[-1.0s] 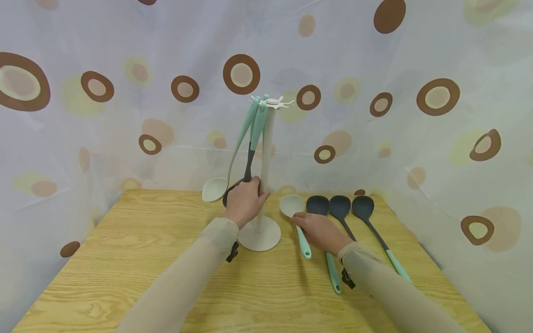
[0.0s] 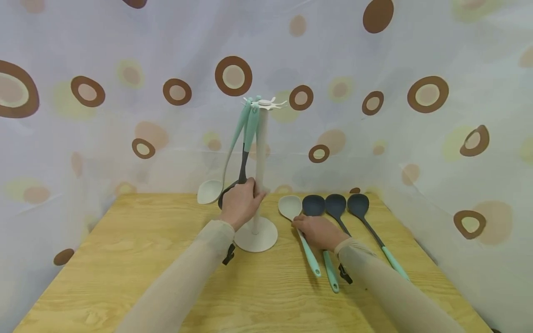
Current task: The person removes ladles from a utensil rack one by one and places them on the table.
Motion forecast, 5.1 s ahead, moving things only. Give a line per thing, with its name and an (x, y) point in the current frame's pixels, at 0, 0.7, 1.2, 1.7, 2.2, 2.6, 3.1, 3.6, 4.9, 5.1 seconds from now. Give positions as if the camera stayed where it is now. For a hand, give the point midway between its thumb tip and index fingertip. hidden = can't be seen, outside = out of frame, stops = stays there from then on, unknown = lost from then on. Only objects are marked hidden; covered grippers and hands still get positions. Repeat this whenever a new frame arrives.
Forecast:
white ladle with mint handle: (300, 233) (300, 239) (300, 239) (311, 270) stops
black ladle with mint handle: (245, 157) (245, 157) (245, 157) (245, 157) (245, 157) (245, 157) (245, 157) (245, 157) (253, 166) (253, 165)
left hand: (266, 193) (267, 192) (267, 193) (266, 193) (265, 191) (265, 191) (263, 195) (262, 195) (260, 184) (262, 182)
right hand: (301, 227) (303, 232) (298, 227) (279, 205) (266, 181) (264, 182) (263, 189) (264, 192) (265, 197) (265, 198)

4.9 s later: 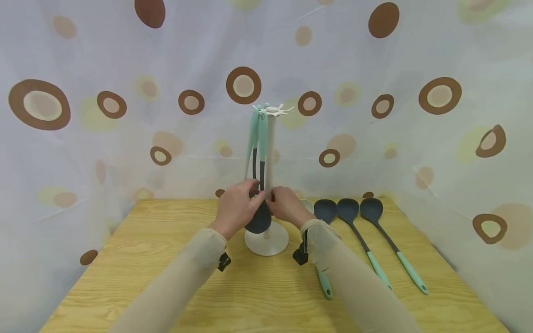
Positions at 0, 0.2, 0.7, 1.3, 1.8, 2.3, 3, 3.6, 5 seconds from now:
black ladle with mint handle: (262, 170) (263, 170) (260, 170) (230, 185) (198, 213) (176, 232) (175, 251) (168, 256) (151, 254)
left hand: (269, 188) (271, 185) (268, 186) (242, 199) (208, 217) (189, 233) (184, 245) (182, 245) (171, 242)

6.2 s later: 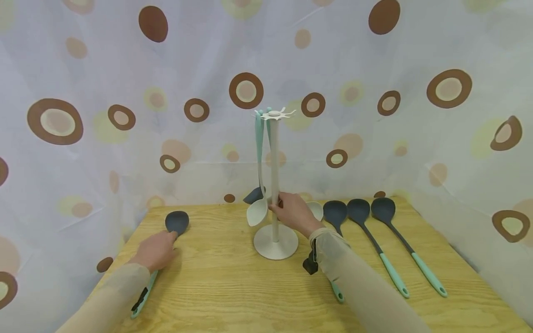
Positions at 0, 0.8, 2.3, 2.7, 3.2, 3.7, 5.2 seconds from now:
white ladle with mint handle: (260, 172) (260, 172) (250, 171) (242, 183) (238, 212) (230, 235) (222, 266)
left hand: (187, 243) (255, 203) (264, 185) (256, 196) (248, 219) (238, 235) (233, 256)

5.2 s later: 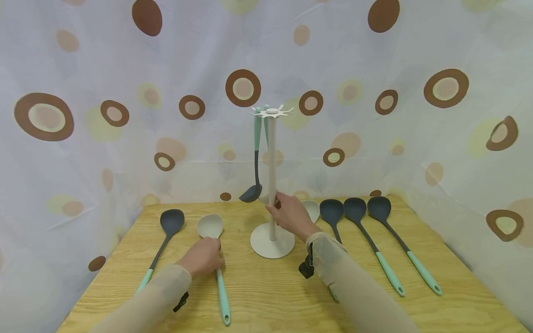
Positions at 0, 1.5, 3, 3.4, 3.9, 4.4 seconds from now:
white ladle with mint handle: (218, 265) (187, 253) (192, 222) stops
black ladle with mint handle: (257, 161) (257, 161) (257, 161) (257, 161) (257, 161) (253, 173)
left hand: (229, 255) (204, 240) (226, 236) (225, 236) (245, 205) (267, 187)

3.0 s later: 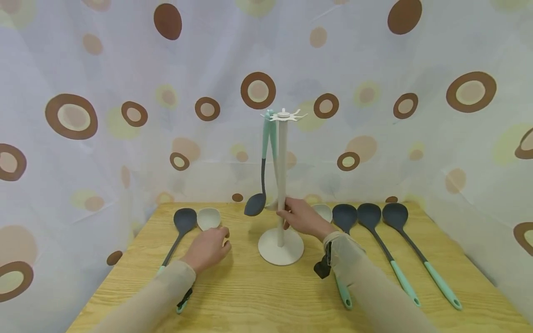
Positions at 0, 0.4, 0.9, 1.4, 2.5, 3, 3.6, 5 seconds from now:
black ladle with mint handle: (263, 166) (263, 166) (263, 166) (268, 175) (252, 178) (244, 218) (237, 240) (224, 259)
left hand: (237, 237) (236, 237) (257, 207) (279, 189) (265, 194) (254, 221) (248, 236) (236, 244)

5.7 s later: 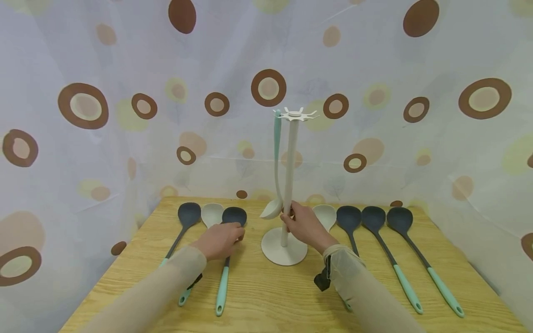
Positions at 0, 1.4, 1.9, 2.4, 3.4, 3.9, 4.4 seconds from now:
white ladle with mint handle: (277, 166) (276, 167) (276, 167) (266, 161) (261, 210) (260, 230) (262, 243)
left hand: (248, 238) (285, 182) (285, 181) (278, 175) (270, 211) (268, 228) (267, 237)

